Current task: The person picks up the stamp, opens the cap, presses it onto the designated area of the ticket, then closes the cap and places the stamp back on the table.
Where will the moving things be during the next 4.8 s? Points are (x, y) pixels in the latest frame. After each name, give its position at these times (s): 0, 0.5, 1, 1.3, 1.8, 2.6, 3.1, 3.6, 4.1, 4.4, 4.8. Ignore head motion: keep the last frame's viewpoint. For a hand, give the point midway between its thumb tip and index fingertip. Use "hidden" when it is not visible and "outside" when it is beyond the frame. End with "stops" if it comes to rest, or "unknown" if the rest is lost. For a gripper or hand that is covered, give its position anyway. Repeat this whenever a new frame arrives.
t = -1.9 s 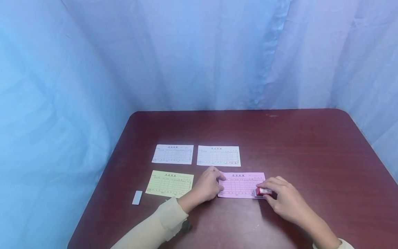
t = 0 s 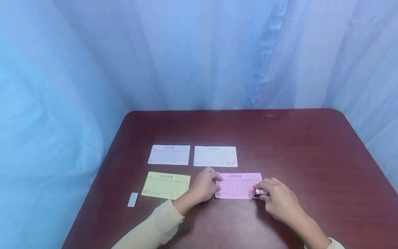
pink ticket: (239, 186) (234, 185) (225, 184) (222, 186) (219, 190) (217, 192) (220, 196) stops
yellow ticket: (166, 185) (166, 185) (166, 185) (166, 185) (166, 185) (166, 185) (166, 185) (166, 185) (164, 193) stops
left hand: (223, 183) (217, 179) (208, 178) (206, 179) (203, 180) (202, 178) (178, 171) (157, 177) (155, 177) (155, 176) (154, 174)

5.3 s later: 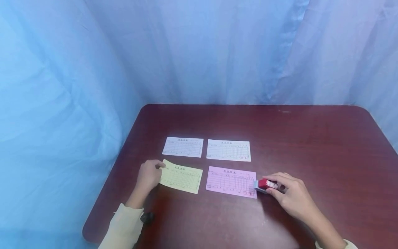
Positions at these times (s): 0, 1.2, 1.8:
yellow ticket: (180, 176) (202, 183) (232, 177)
left hand: (165, 167) (188, 173) (211, 168)
right hand: (266, 183) (268, 184) (275, 184)

